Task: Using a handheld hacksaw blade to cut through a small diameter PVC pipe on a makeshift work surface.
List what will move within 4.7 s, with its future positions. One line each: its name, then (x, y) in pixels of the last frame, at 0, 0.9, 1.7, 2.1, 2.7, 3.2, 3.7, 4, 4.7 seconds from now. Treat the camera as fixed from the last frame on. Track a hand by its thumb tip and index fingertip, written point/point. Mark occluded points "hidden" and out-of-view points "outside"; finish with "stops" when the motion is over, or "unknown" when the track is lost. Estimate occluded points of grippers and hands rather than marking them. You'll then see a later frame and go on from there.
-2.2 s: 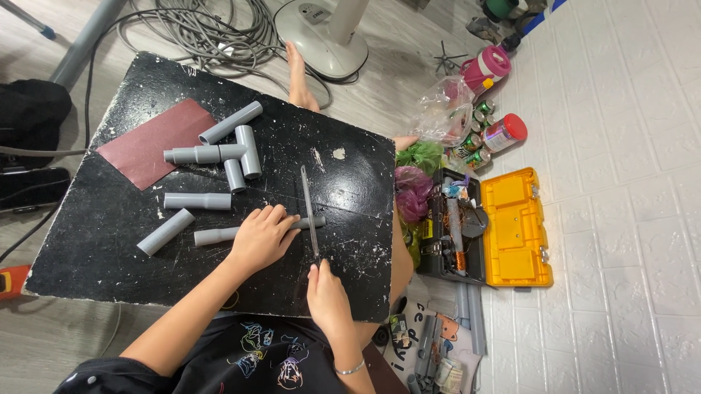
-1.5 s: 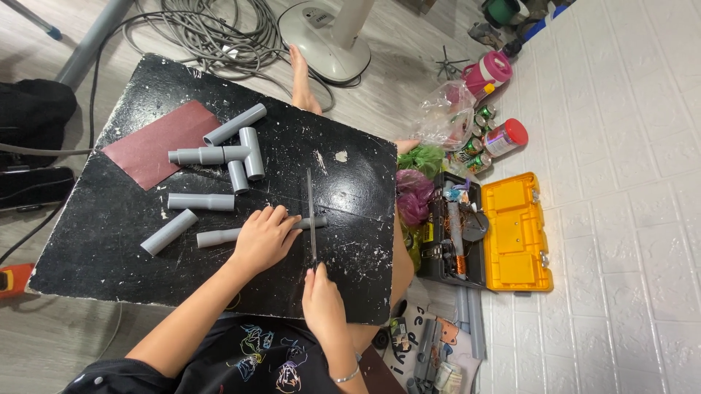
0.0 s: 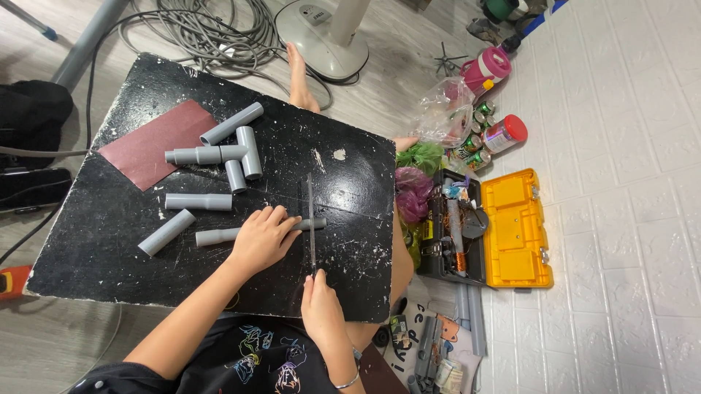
hacksaw blade with black grip: (312, 235) (313, 232) (310, 214) (311, 214) (310, 214) (310, 214) (309, 213) (309, 213) (305, 218)
right hand: (310, 280)/(312, 285) (314, 275)/(322, 269) (312, 255)/(319, 251) (311, 255)/(320, 250) (319, 256)/(304, 259) (317, 254)/(303, 259) (316, 253)/(303, 258) (315, 253)/(303, 259) (322, 250)/(305, 264)

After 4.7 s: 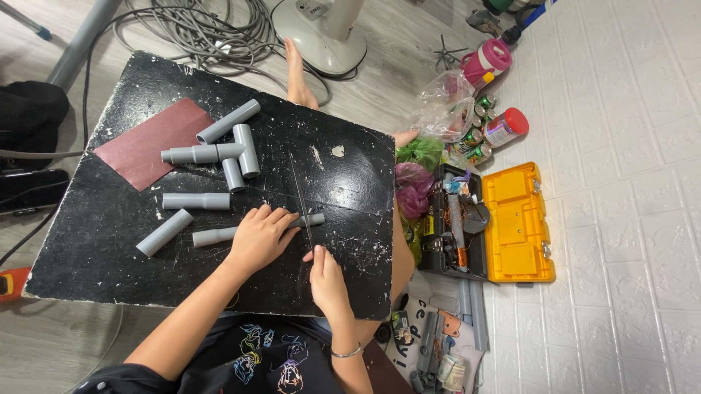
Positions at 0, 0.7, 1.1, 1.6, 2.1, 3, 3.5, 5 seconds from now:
hacksaw blade with black grip: (305, 217) (311, 245) (313, 239) (309, 210) (309, 215) (310, 217) (310, 215) (309, 207)
right hand: (321, 249)/(305, 263) (308, 290)/(313, 284) (315, 285)/(316, 289) (312, 254)/(319, 250) (312, 258)/(321, 254) (312, 261)/(312, 272) (313, 259)/(320, 255) (319, 251)/(307, 258)

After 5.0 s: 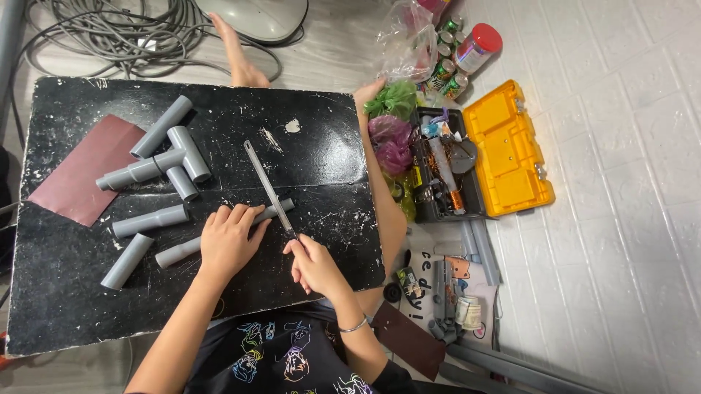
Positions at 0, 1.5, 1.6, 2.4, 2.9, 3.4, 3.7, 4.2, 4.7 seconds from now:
hacksaw blade with black grip: (275, 200) (276, 203) (277, 205) (281, 214) (272, 196) (278, 211) (286, 232) (272, 193) (283, 219)
right hand: (295, 243)/(285, 253) (295, 249)/(284, 252) (294, 254)/(284, 256) (296, 264)/(288, 270) (289, 240)/(292, 249) (291, 256)/(292, 282) (302, 283)/(305, 308) (285, 235)/(285, 264) (297, 267)/(295, 294)

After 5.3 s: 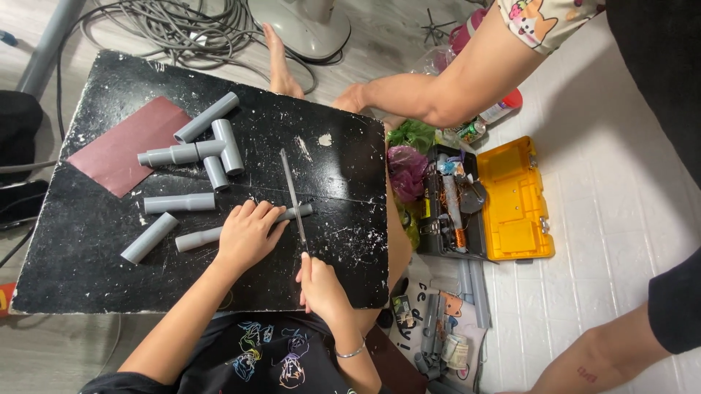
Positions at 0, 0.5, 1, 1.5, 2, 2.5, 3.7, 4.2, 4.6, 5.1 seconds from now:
hacksaw blade with black grip: (297, 210) (296, 207) (301, 238) (294, 210) (291, 198) (299, 234) (288, 200) stops
right hand: (306, 256)/(300, 284) (309, 256)/(298, 278) (314, 293)/(316, 313) (300, 254)/(303, 268) (301, 239)/(300, 258) (306, 289)/(308, 311) (298, 241)/(292, 266) (298, 243)/(291, 267) (305, 242)/(288, 260) (298, 246)/(287, 252)

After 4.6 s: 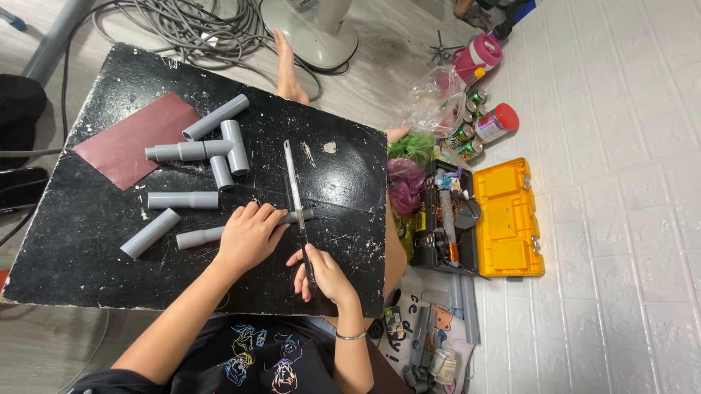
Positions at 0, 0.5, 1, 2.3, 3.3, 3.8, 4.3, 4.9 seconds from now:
hacksaw blade with black grip: (298, 205) (297, 205) (302, 220) (302, 225) (304, 240) (304, 234) (301, 214) (304, 241)
right hand: (310, 246)/(292, 263) (303, 250)/(291, 255) (307, 270)/(295, 280) (313, 271)/(301, 285) (312, 287)/(302, 303) (314, 282)/(304, 298) (307, 261)/(298, 280) (312, 290)/(300, 314)

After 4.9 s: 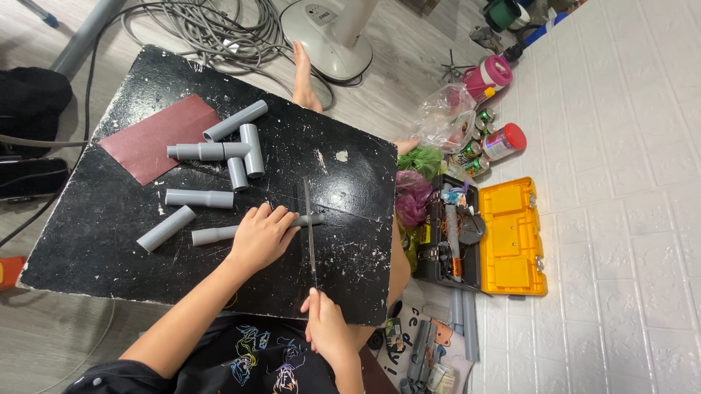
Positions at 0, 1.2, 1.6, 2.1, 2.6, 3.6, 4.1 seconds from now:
hacksaw blade with black grip: (311, 242) (307, 203) (310, 219) (311, 249) (310, 239) (311, 220) (309, 245)
right hand: (316, 291)/(304, 314) (311, 247)/(300, 274) (314, 263)/(305, 296) (314, 297)/(307, 320) (311, 290)/(313, 297) (316, 269)/(304, 287) (305, 299)/(306, 303)

